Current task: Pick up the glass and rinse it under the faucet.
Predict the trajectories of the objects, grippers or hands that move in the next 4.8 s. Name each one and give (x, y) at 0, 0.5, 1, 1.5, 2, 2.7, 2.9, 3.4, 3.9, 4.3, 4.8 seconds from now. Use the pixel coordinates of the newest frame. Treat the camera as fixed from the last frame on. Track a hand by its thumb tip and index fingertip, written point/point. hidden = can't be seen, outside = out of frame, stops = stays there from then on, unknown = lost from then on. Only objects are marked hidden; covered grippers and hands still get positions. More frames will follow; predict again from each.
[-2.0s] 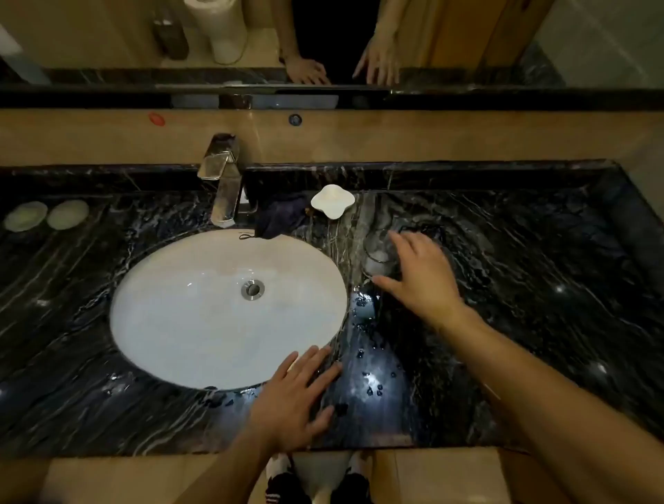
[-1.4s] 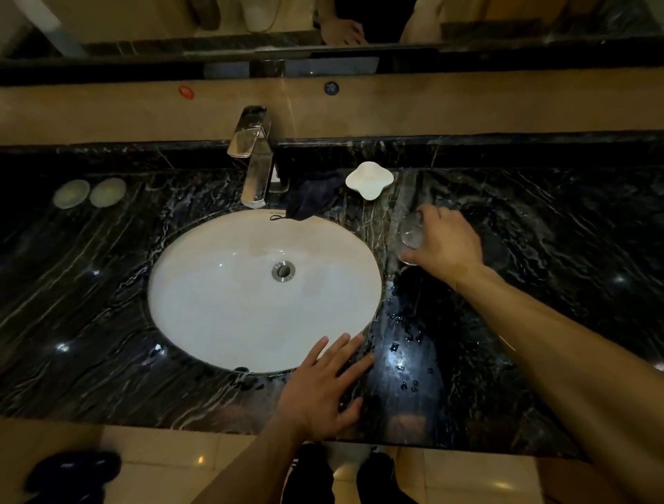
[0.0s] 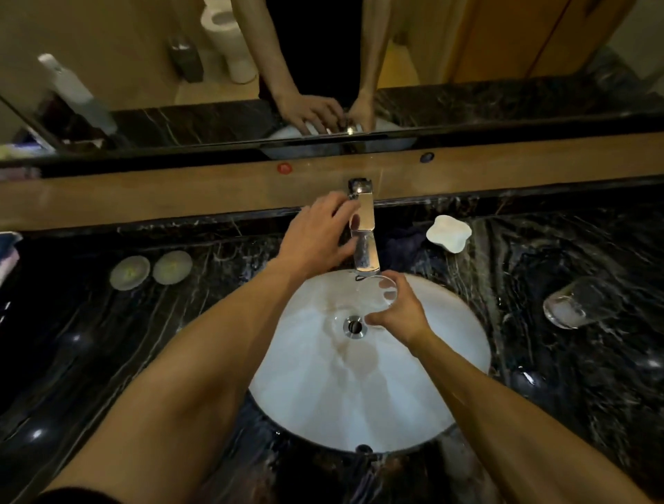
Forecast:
clear drinking glass: (376, 297) (374, 282) (371, 287) (373, 291) (369, 302) (369, 300) (359, 302) (363, 299) (358, 323) (417, 342) (374, 298)
left hand: (354, 239)/(354, 207) (358, 228)/(361, 205) (362, 211)/(365, 191) (259, 306)/(241, 290) (245, 344)/(223, 313) stops
right hand: (363, 318)/(379, 277) (359, 300)/(374, 258) (359, 305)/(373, 260) (359, 311)/(376, 269) (353, 322)/(373, 282) (354, 316)/(372, 277) (348, 322)/(370, 279) (351, 315)/(368, 277) (364, 350)/(365, 310) (404, 350)/(398, 317) (356, 312)/(377, 274)

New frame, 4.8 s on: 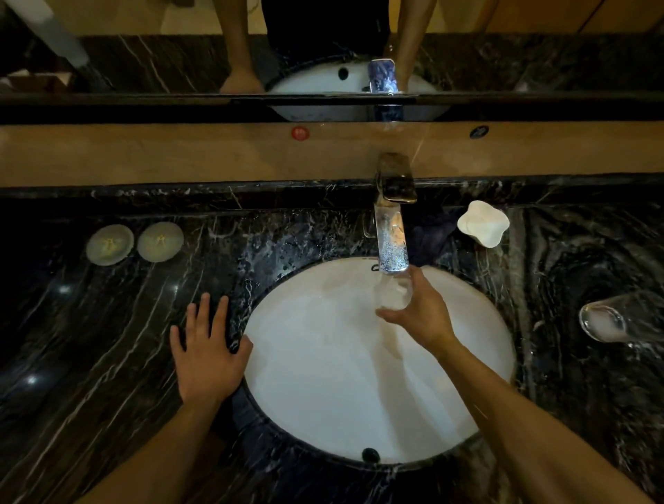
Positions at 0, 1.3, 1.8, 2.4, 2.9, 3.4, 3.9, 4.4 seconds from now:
clear drinking glass: (393, 294) (374, 307) (378, 296) (373, 306) (376, 298) (364, 322) (361, 331) (381, 299)
right hand: (373, 310)/(398, 266) (362, 330)/(376, 287) (364, 320)/(384, 275) (356, 309)/(382, 281) (365, 314)/(384, 277) (354, 319)/(365, 294) (361, 306)/(354, 329) (368, 319)/(381, 276)

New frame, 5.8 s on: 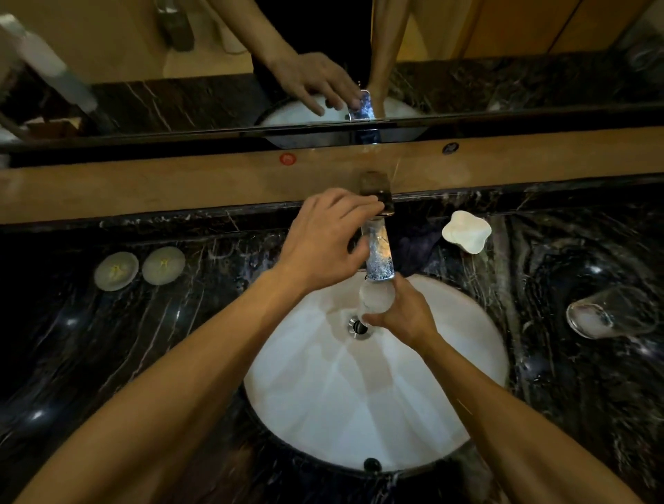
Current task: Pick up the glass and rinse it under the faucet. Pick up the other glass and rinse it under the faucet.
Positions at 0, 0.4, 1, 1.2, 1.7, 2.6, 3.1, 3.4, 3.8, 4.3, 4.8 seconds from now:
clear drinking glass: (377, 297) (377, 298) (384, 322) (386, 323) (377, 333) (371, 350) (367, 342) (369, 348) (498, 283) (531, 277) (526, 280)
left hand: (363, 238)/(376, 206) (349, 273)/(359, 229) (247, 359)/(228, 323) (246, 360)/(226, 323) (246, 359)/(227, 322) (246, 359)/(228, 323) (246, 361)/(228, 324) (246, 361)/(229, 324) (247, 359)/(227, 325) (248, 360)/(226, 325) (252, 364)/(232, 330)
right hand: (360, 316)/(379, 277) (359, 316)/(379, 275) (368, 347)/(383, 303) (366, 348)/(385, 304) (362, 353)/(378, 310) (358, 349)/(375, 326) (373, 321)/(350, 336) (381, 320)/(378, 326) (468, 293)/(504, 258) (506, 276)/(546, 249) (504, 286)/(549, 251)

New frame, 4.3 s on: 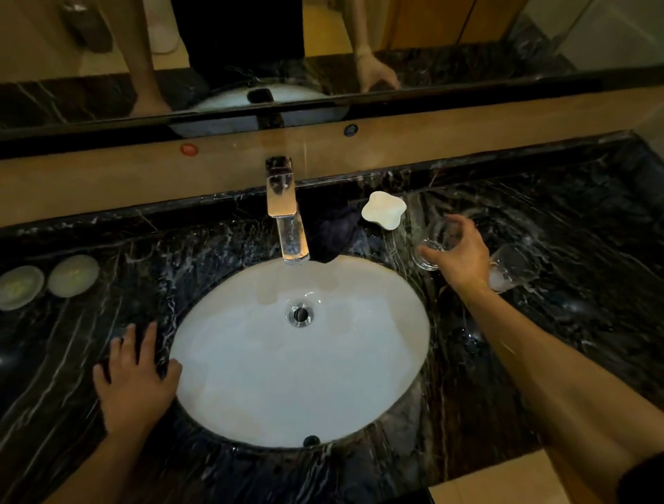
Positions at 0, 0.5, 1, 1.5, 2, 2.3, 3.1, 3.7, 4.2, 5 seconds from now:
clear drinking glass: (511, 267) (511, 267) (511, 267) (504, 267) (498, 300) (465, 319) (305, 274) (305, 276) (307, 281) (302, 289)
left hand: (175, 360)/(150, 328) (181, 364)/(157, 332) (417, 362)/(419, 334) (463, 377)/(461, 335) (464, 376)/(460, 337) (423, 372)/(420, 349) (266, 224)/(273, 180) (269, 198)/(274, 183) (209, 288)/(197, 267) (180, 360)/(157, 333)
right hand: (416, 245)/(447, 217) (415, 255)/(451, 219) (503, 318)/(526, 308) (491, 286)/(523, 246) (480, 315)/(504, 279) (448, 341)/(468, 299) (289, 296)/(302, 250) (289, 296)/(303, 250) (289, 302)/(303, 258) (288, 310)/(306, 265)

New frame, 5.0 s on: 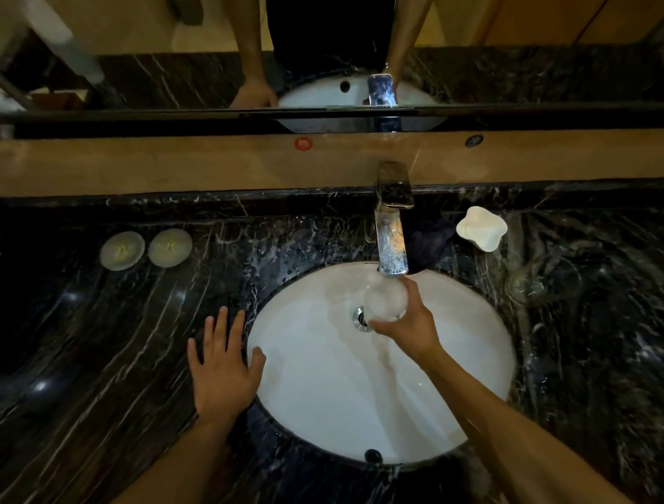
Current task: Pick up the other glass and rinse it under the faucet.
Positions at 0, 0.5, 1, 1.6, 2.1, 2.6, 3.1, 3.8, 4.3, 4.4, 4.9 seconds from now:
clear drinking glass: (385, 300) (383, 299) (380, 302) (380, 307) (439, 348) (392, 295) (384, 299) (377, 307) (378, 300) stops
right hand: (369, 320)/(395, 277) (368, 320)/(393, 276) (368, 322)/(388, 278) (370, 327)/(389, 286) (426, 365)/(431, 339) (378, 318)/(398, 276) (373, 314)/(393, 270) (370, 327)/(384, 277) (367, 323)/(386, 278) (366, 320)/(388, 276) (372, 317)/(392, 269)

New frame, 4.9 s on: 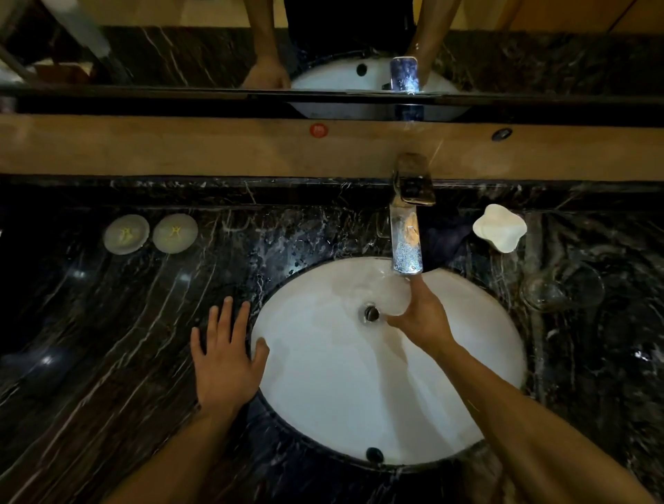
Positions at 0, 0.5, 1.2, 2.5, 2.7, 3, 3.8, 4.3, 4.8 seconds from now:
clear drinking glass: (392, 297) (394, 299) (390, 300) (388, 301) (388, 298) (390, 296) (379, 330) (398, 335) (421, 335)
left hand: (261, 340)/(242, 308) (262, 340)/(243, 308) (261, 340)/(243, 309) (261, 341)/(243, 309) (260, 341)/(243, 308) (261, 340)/(243, 309) (261, 340)/(242, 309) (263, 342)/(243, 309) (405, 205)/(412, 162)
right hand: (380, 315)/(403, 266) (383, 315)/(405, 270) (374, 307)/(411, 275) (370, 317)/(397, 271) (372, 315)/(396, 272) (375, 315)/(401, 270) (378, 306)/(368, 325) (397, 313)/(382, 330) (405, 359)/(427, 314)

